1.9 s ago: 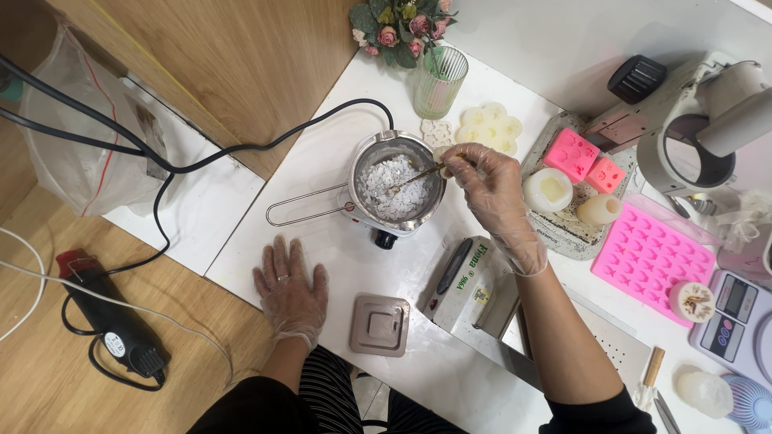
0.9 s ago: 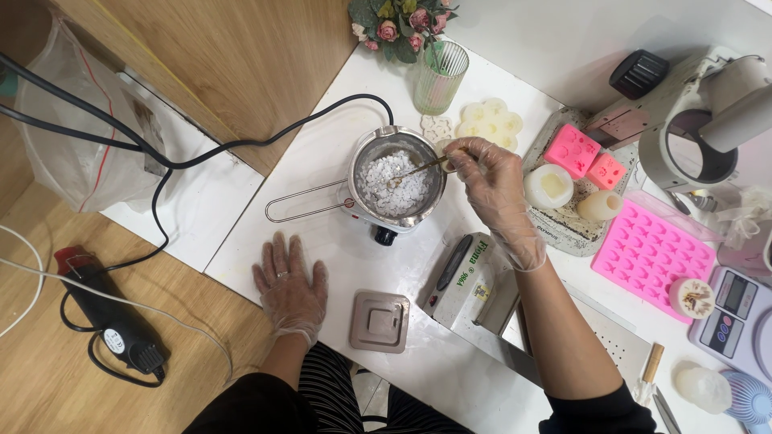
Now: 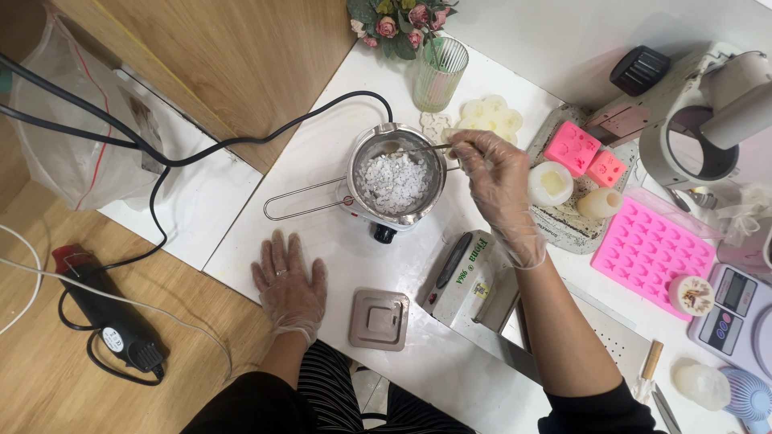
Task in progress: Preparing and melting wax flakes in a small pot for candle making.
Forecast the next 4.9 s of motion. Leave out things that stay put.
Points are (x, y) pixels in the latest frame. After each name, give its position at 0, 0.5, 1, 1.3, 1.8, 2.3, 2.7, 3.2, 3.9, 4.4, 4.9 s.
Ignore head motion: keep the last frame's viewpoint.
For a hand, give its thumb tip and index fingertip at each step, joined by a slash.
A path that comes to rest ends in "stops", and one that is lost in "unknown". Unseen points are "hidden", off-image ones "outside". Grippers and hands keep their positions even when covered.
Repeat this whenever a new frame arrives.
small metal stirring spoon: (425, 148) (426, 146) (427, 151) (429, 157) (426, 149) (426, 151) (424, 153) (424, 152) (425, 160) (418, 181) (434, 150)
right hand: (459, 142)/(449, 139) (456, 151)/(449, 148) (460, 153)/(451, 151) (455, 156)/(447, 155) (452, 155)/(446, 152) (459, 153)/(450, 154) (453, 157)/(446, 158) (454, 158)/(445, 158) (454, 158)/(448, 157) (449, 163)/(441, 163) (455, 151)/(447, 149)

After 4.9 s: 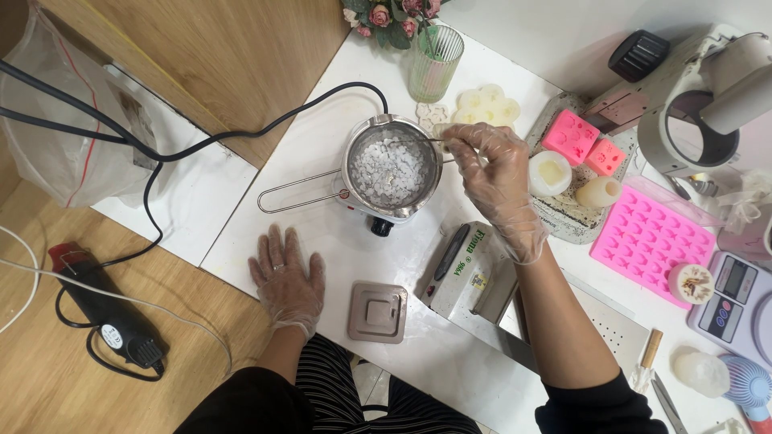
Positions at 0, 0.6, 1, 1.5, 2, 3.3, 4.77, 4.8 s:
small metal stirring spoon: (428, 140) (389, 160) (389, 158) (388, 159) (389, 155) (391, 161) stops
right hand: (450, 141)/(441, 138) (422, 162)/(409, 153) (421, 163)/(409, 154) (425, 162)/(412, 153) (426, 161)/(414, 152) (423, 165)/(407, 157) (432, 150)/(412, 151) (431, 151)/(411, 152)

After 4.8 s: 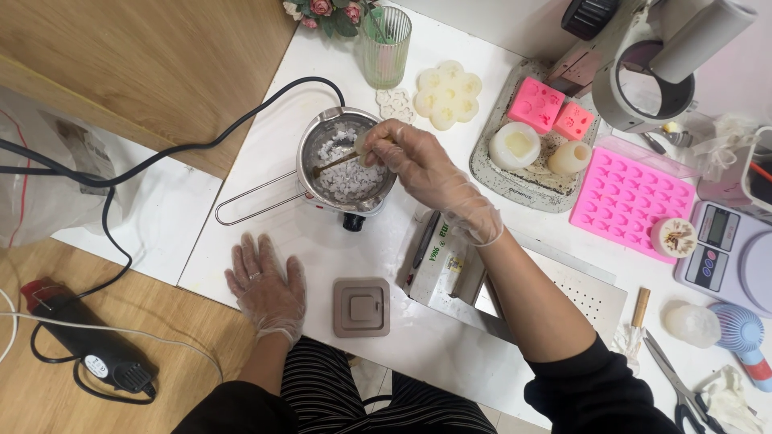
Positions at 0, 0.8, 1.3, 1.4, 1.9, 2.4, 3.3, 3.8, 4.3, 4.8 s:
right hand: (378, 141)/(358, 145) (379, 145)/(359, 149) (379, 148)/(360, 151) (380, 147)/(361, 149) (380, 151)/(363, 155) (377, 149)/(359, 153) (377, 161)/(363, 162) (376, 160)/(363, 163) (372, 159)/(359, 161) (378, 162)/(364, 164)

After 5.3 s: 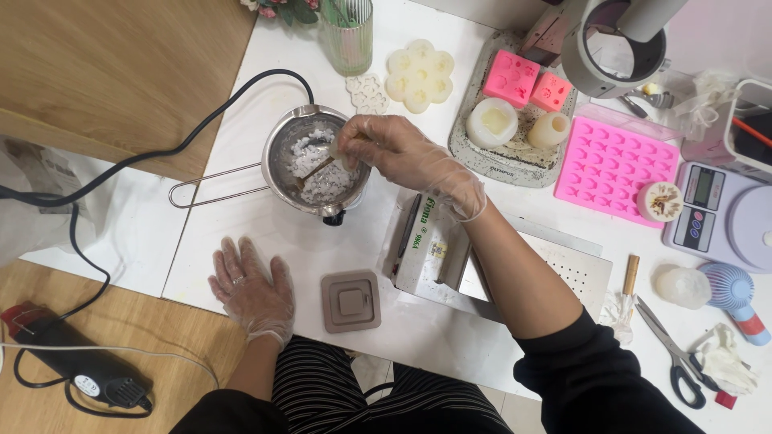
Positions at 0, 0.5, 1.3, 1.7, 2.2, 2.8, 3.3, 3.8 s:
right hand: (347, 147)/(335, 152) (350, 148)/(335, 154) (352, 148)/(340, 155) (358, 150)/(346, 157) (358, 154)/(345, 160) (358, 151)/(347, 161) (359, 154)/(345, 161) (368, 151)/(355, 158)

